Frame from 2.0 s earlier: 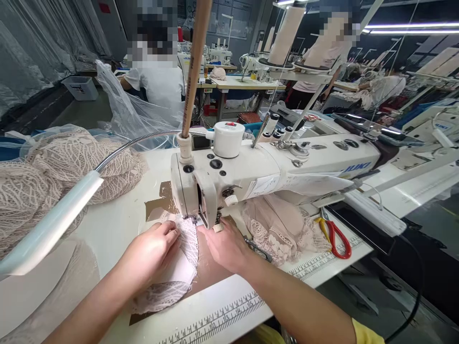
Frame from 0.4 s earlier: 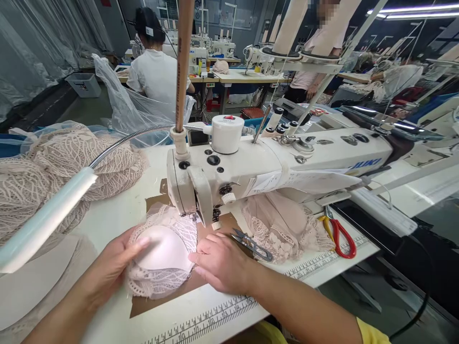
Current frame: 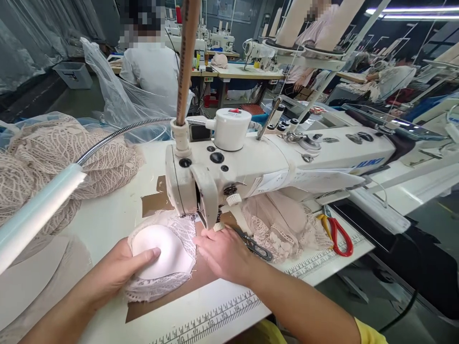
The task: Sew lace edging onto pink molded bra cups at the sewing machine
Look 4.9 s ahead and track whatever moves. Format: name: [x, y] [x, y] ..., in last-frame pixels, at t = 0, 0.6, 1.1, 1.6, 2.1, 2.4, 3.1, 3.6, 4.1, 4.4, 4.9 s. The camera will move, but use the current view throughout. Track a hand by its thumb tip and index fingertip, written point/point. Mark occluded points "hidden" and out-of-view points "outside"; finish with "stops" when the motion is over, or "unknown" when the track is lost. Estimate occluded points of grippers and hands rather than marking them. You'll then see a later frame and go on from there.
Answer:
pink bra cup with lace: [162, 255] [163, 252] [162, 240] [163, 236] [162, 233] [160, 232] [158, 227] [153, 219] [155, 219] [153, 224] [152, 225]
left hand: [165, 245]/[167, 240] [165, 242]/[168, 239] [166, 237]/[167, 239] [162, 228]/[166, 223] [160, 226]/[165, 218] [158, 229]/[161, 222] unknown
right hand: [204, 248]/[200, 248] [210, 244]/[201, 242] [208, 232]/[199, 227] [209, 238]/[196, 228] [210, 243]/[198, 240] [211, 241]/[196, 232] [211, 234]/[197, 228] [209, 238]/[192, 229] [211, 240]/[195, 235] [209, 237]/[195, 232] [209, 236]/[195, 230]

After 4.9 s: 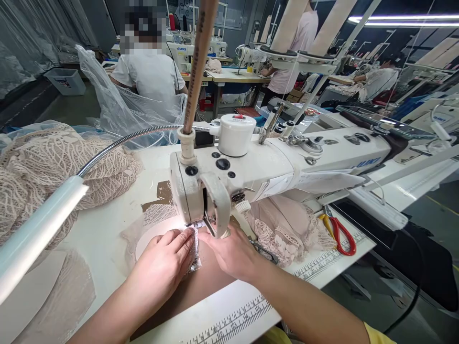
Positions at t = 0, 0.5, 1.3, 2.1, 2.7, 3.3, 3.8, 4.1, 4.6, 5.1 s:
pink bra cup with lace: [154, 234] [154, 234] [154, 235] [154, 231] [154, 228] [154, 227] [152, 220] [145, 213] [147, 207] [131, 219]
pink bra cup with lace: [32, 290] [32, 290] [32, 290] [32, 290] [32, 290] [32, 290] [32, 290] [32, 290] [32, 290] outside
left hand: [190, 250]/[192, 244] [189, 249]/[192, 245] [188, 256]/[194, 255] [181, 249]/[193, 240] [184, 245]/[192, 241] [185, 250]/[194, 244] [185, 237]/[186, 241] [177, 229]/[183, 228] [154, 228]/[156, 208] outside
right hand: [214, 242]/[199, 237] [216, 248]/[202, 244] [212, 245]/[200, 242] [214, 251]/[204, 253] [215, 241]/[199, 234] [215, 248]/[203, 245] [212, 241]/[196, 230] [209, 238]/[198, 234] [212, 240]/[196, 234] [211, 242]/[197, 239]

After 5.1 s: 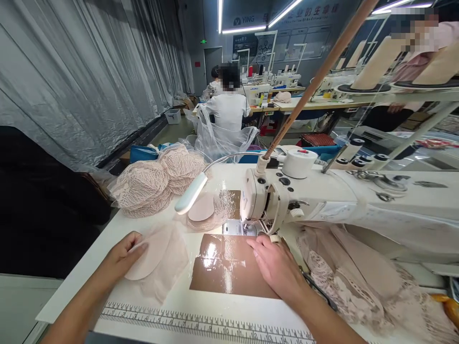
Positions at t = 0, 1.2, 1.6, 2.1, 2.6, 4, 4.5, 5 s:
pink bra cup with lace: [152, 254] [240, 276] [237, 271] [230, 257] [231, 260] [228, 251] [226, 245] [224, 235]
left hand: [147, 243]/[137, 251] [243, 247]/[245, 245] [241, 249]/[244, 237] [233, 237]/[240, 238] [240, 247]/[245, 244] [235, 239]/[246, 242] [235, 238]/[237, 244] [237, 243]/[238, 241]
right hand: [260, 249]/[247, 242] [252, 255]/[250, 249] [250, 253]/[249, 245] [265, 247]/[260, 251] [260, 254]/[252, 253] [257, 245]/[247, 234] [257, 247]/[247, 238] [258, 247]/[248, 239]

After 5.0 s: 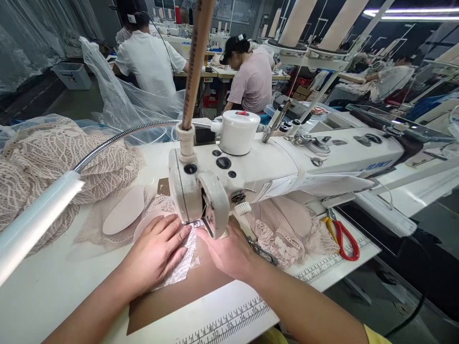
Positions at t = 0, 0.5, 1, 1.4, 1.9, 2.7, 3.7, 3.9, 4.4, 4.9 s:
pink bra cup with lace: [165, 244] [161, 237] [157, 227] [156, 224] [155, 223] [154, 219] [161, 236] [157, 236] [155, 233] [152, 229]
left hand: [184, 245]/[187, 239] [187, 246]/[197, 237] [189, 246]/[192, 242] [193, 250]/[197, 234] [187, 247]/[197, 236] [186, 242]/[196, 241] [181, 250]/[179, 249] [189, 251]/[196, 243] [190, 249]/[197, 232] [189, 247]/[193, 238]
right hand: [209, 238]/[198, 233] [211, 244]/[197, 239] [208, 239]/[199, 232] [211, 241]/[201, 234] [216, 255]/[205, 255] [213, 245]/[197, 235] [213, 237]/[202, 233] [211, 242]/[199, 238] [210, 245]/[204, 245] [211, 253]/[201, 250]

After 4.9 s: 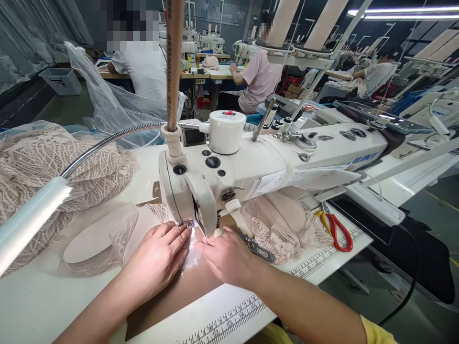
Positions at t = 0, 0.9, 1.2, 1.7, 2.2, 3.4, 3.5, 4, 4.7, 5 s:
pink bra cup with lace: [148, 232] [141, 220] [136, 224] [142, 258] [151, 263] [158, 292] [158, 291] [170, 310] [167, 308] [168, 313]
dark metal thread snips: [260, 251] [260, 251] [260, 251] [239, 244] [236, 241] [212, 251] [209, 250] [197, 248] [200, 255] [197, 257]
left hand: [186, 248]/[190, 240] [174, 234]/[178, 237] [178, 235]/[176, 231] [167, 273]/[182, 271] [197, 325]/[206, 290] [163, 254]/[168, 236] [164, 254]/[169, 237] [179, 266]/[182, 253] [181, 262]/[189, 263] [185, 265]/[166, 287]
right hand: [208, 253]/[198, 251] [207, 243]/[192, 231] [204, 243]/[191, 234] [252, 248]/[239, 238] [248, 241]/[241, 243] [208, 264]/[197, 256] [204, 266]/[194, 257] [189, 258]/[190, 261] [191, 264]/[186, 254] [189, 261]/[185, 261]

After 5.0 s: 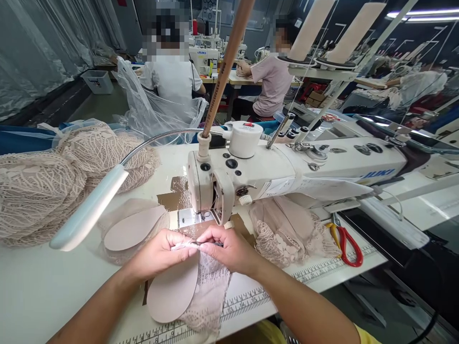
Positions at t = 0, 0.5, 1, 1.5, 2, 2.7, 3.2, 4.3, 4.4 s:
pink bra cup with lace: [133, 228] [133, 228] [133, 228] [133, 228] [133, 228] [133, 228] [144, 268] [118, 317] [117, 321]
pink bra cup with lace: [182, 284] [183, 287] [196, 287] [202, 290] [198, 296] [201, 297] [221, 295] [222, 282] [222, 285]
dark metal thread snips: [209, 244] [208, 240] [212, 238] [213, 249] [211, 240] [210, 246] [209, 278] [241, 310] [250, 313]
left hand: [198, 249]/[181, 264] [201, 252]/[188, 267] [176, 253]/[184, 238] [174, 273]/[182, 256] [189, 259]/[189, 262] [194, 262]/[191, 268] [163, 226]/[158, 223] [154, 253]/[163, 238] [156, 254]/[166, 240]
right hand: [201, 247]/[197, 246] [200, 242]/[199, 243] [209, 251]/[206, 247] [206, 255]/[202, 257] [209, 245]/[202, 239] [204, 249]/[200, 245] [224, 275]/[223, 280] [255, 309]/[262, 321] [252, 318]/[268, 324]

